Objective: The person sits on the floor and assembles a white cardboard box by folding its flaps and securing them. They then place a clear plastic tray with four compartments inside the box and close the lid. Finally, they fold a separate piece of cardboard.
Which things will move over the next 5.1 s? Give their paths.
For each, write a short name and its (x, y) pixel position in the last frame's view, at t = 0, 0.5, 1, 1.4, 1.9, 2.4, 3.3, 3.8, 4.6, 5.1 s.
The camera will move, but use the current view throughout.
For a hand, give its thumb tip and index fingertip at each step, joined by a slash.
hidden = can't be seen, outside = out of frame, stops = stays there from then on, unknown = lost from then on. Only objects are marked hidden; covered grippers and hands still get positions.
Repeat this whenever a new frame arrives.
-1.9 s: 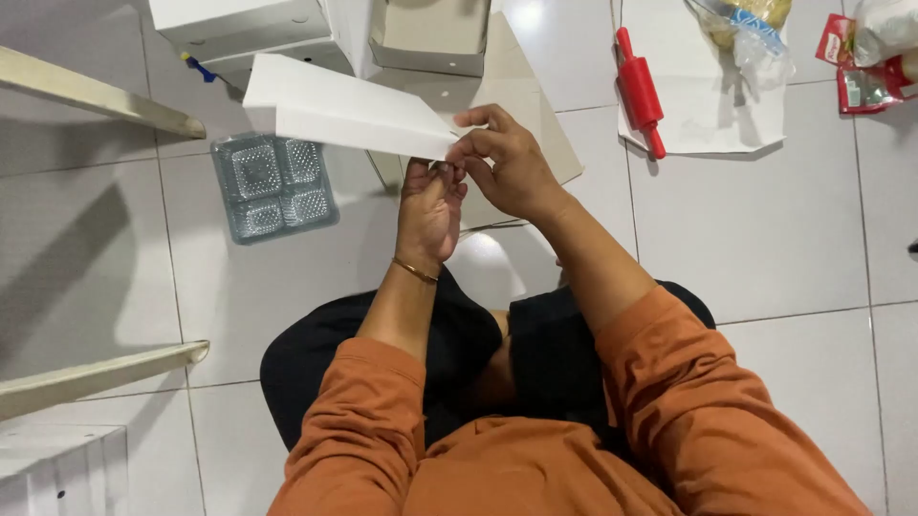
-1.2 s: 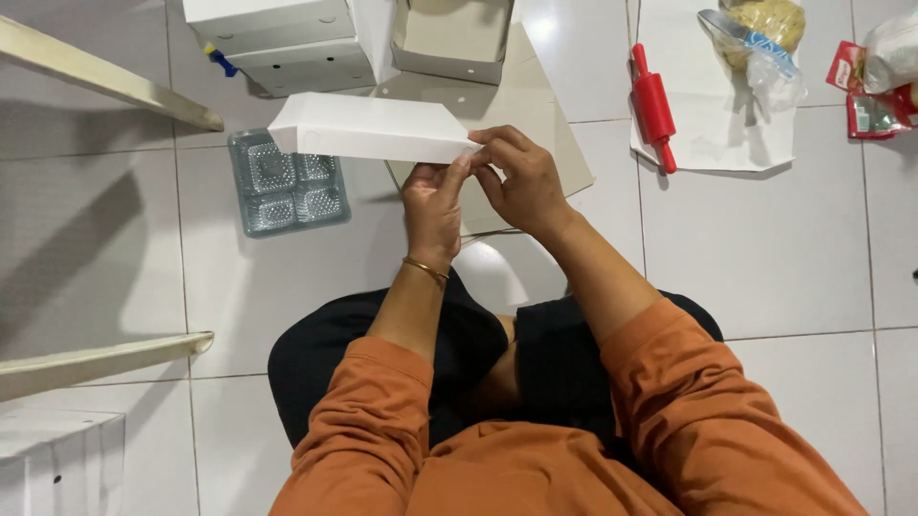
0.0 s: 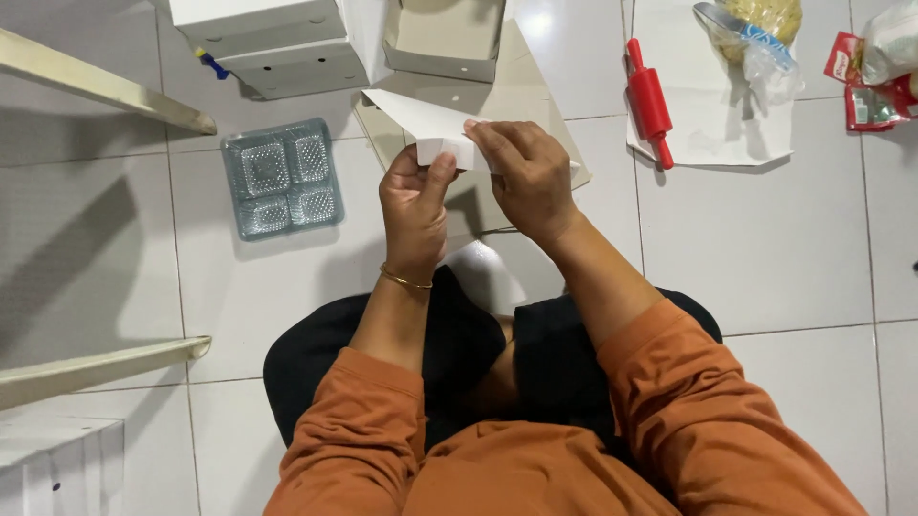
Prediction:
white cardboard box lid: (445, 135) (404, 117) (389, 148) (459, 153) (475, 187) (462, 176) (432, 128) (443, 172) (449, 182) (466, 191)
left hand: (450, 154)/(449, 141) (473, 170)/(474, 183) (466, 163)/(472, 157) (425, 146)/(439, 149) (449, 149)/(452, 146) (436, 149)/(440, 139) (460, 156)/(459, 151) (458, 164)/(454, 143) (437, 150)/(442, 153) (442, 151)/(444, 155)
right hand: (483, 139)/(462, 125) (449, 177)/(480, 160) (470, 165)/(470, 140) (477, 156)/(476, 154) (483, 145)/(479, 142) (472, 154)/(469, 160) (485, 141)/(482, 153) (484, 153)/(484, 126) (468, 160)/(467, 156) (482, 143)/(480, 140)

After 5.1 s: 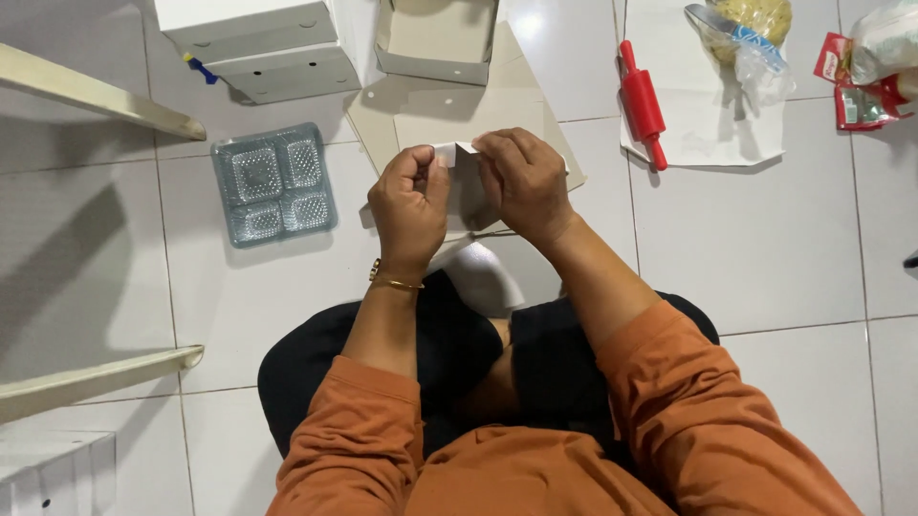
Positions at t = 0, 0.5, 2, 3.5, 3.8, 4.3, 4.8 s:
white cardboard box lid: (462, 198) (468, 196) (476, 172) (458, 150) stops
left hand: (437, 158)/(439, 162) (455, 168)/(468, 181) (436, 169)/(444, 173) (446, 168)/(451, 176) stops
right hand: (478, 149)/(476, 146) (464, 155)/(470, 154) (444, 172)/(452, 181) (451, 171)/(456, 171) (455, 176)/(462, 176) (460, 182)/(464, 181) (455, 175)/(467, 166)

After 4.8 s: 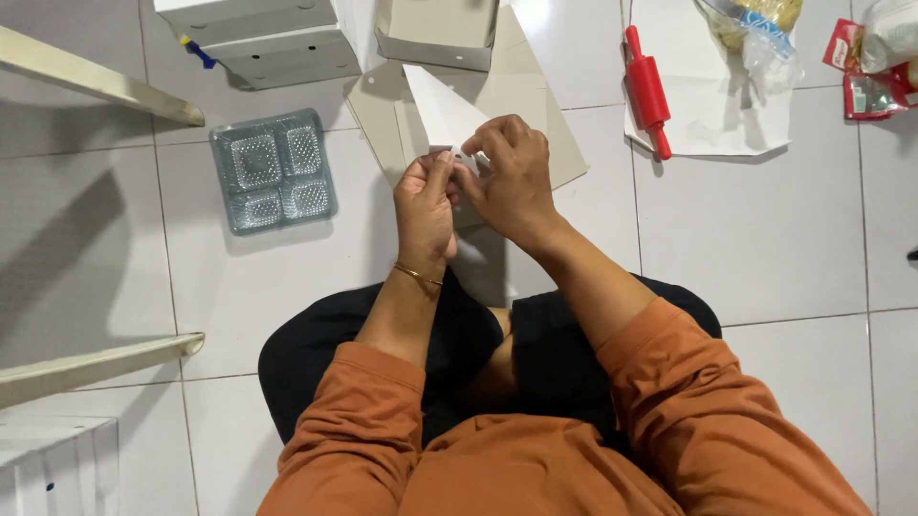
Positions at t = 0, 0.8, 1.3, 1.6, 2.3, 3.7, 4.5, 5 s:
white cardboard box lid: (456, 132) (459, 136) (465, 165) (464, 170) (450, 141) (427, 150) (421, 142) (440, 86)
left hand: (450, 151)/(453, 160) (442, 144)/(446, 145) (441, 146)/(440, 148) (452, 152)/(448, 156) (465, 144)/(462, 146) (470, 143)/(474, 147) (481, 151)/(477, 156) (533, 171)/(522, 182)
right hand: (456, 163)/(468, 154) (464, 158)/(473, 157) (470, 145)/(474, 141) (475, 142)/(477, 142) (476, 135)/(479, 135) (483, 147)/(489, 144) (471, 149)/(501, 150) (496, 181)/(539, 53)

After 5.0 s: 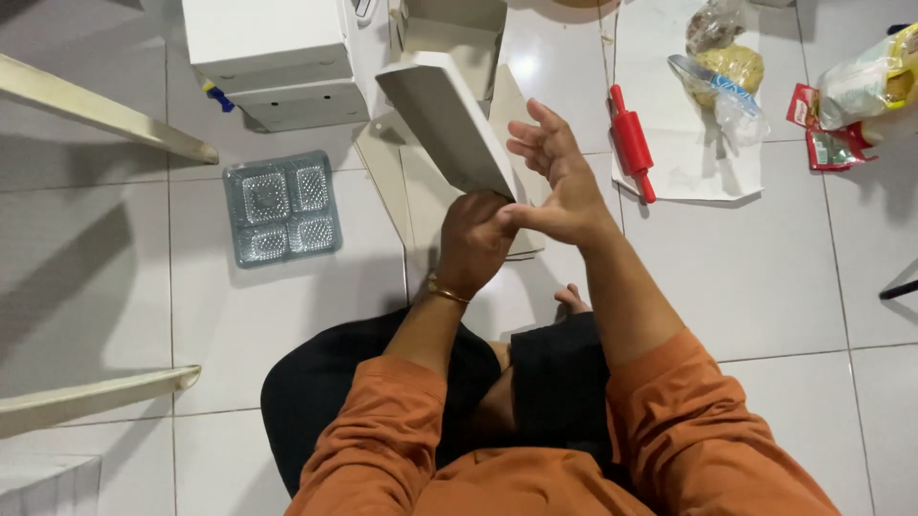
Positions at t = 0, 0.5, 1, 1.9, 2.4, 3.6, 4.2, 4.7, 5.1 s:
white cardboard box lid: (445, 132) (453, 145) (406, 153) (395, 95) (465, 98) (451, 148) (426, 156) (408, 175) (408, 207)
left hand: (528, 208)/(518, 219) (413, 163)/(437, 167) (453, 168)/(457, 181) (476, 184)/(467, 163) (486, 195)/(501, 187) (485, 205)/(482, 206) (485, 216)/(484, 196) (486, 211)/(486, 207) (490, 211)/(488, 208)
right hand: (495, 217)/(534, 106) (507, 159)/(495, 154) (493, 186)/(492, 182) (477, 199)/(479, 177) (504, 162)/(502, 175) (500, 195)/(501, 174) (499, 196)/(501, 169) (500, 200)/(494, 179) (500, 197)/(491, 183)

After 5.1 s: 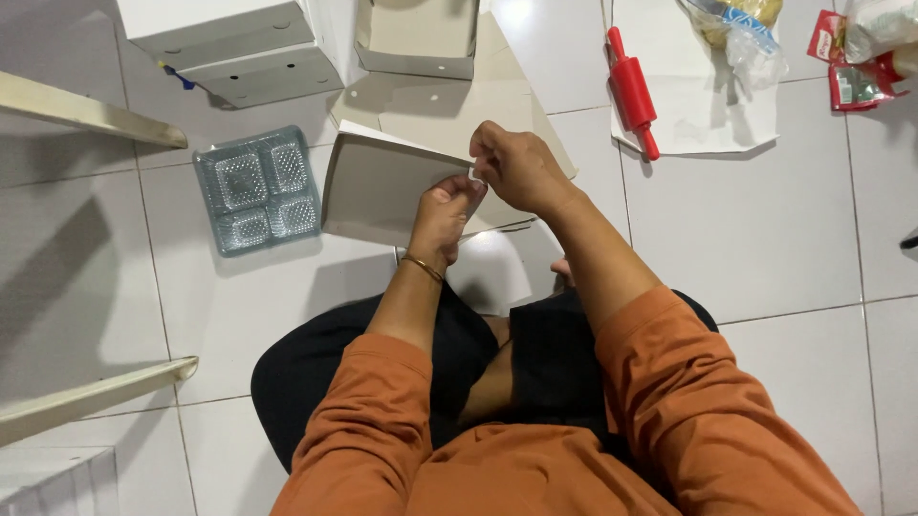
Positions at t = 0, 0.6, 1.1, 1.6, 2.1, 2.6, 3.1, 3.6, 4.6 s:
white cardboard box lid: (390, 186) (369, 136) (348, 137) (354, 122) (345, 126) (353, 152) (346, 157) (320, 132) (335, 108)
left hand: (479, 185)/(477, 181) (472, 161)/(469, 152) (456, 151)/(452, 140) (452, 153)/(454, 142) (450, 151)/(450, 147) (449, 156)/(452, 138) (441, 165)/(437, 145) (439, 157)/(439, 157) (431, 151)/(435, 149)
right hand: (488, 170)/(477, 156) (478, 147)/(477, 143) (462, 137)/(461, 132) (463, 145)/(458, 138) (455, 139)/(459, 144) (454, 150)/(456, 151) (447, 154)/(451, 153) (454, 145)/(457, 152) (444, 142)/(450, 148)

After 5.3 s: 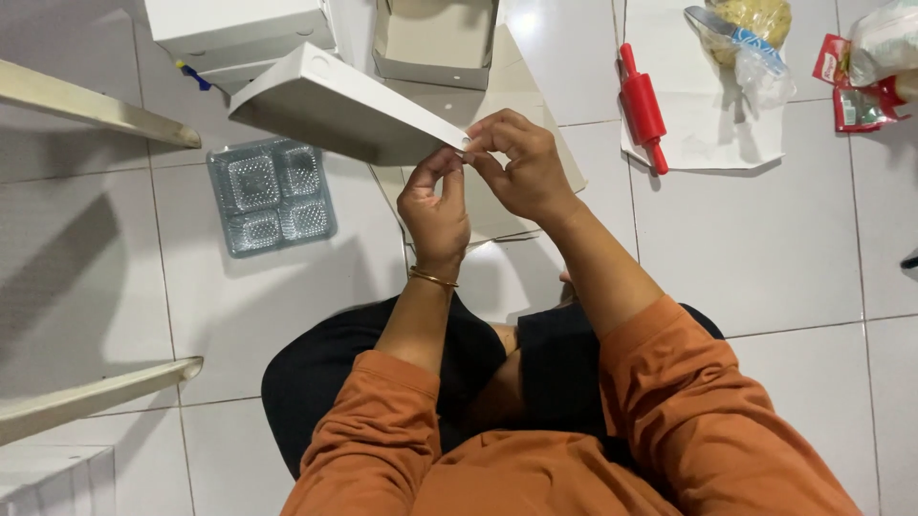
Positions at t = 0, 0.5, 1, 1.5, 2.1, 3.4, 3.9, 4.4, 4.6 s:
white cardboard box lid: (344, 115) (342, 100) (359, 101) (365, 95) (399, 134) (517, 146) (497, 156) (485, 163) (475, 183)
left hand: (456, 162)/(458, 156) (456, 162)/(456, 160) (466, 159)/(452, 159) (458, 159)/(436, 154) (434, 149)/(428, 132) (437, 162)/(432, 136) (407, 169)/(405, 146) (421, 183)/(421, 163) (411, 190)/(416, 178)
right hand: (469, 151)/(471, 155) (470, 161)/(471, 156) (466, 154)/(474, 159) (457, 160)/(478, 165) (463, 163)/(471, 136) (490, 142)/(484, 124) (552, 160)/(546, 128) (605, 124)/(595, 119) (546, 202)/(554, 185)

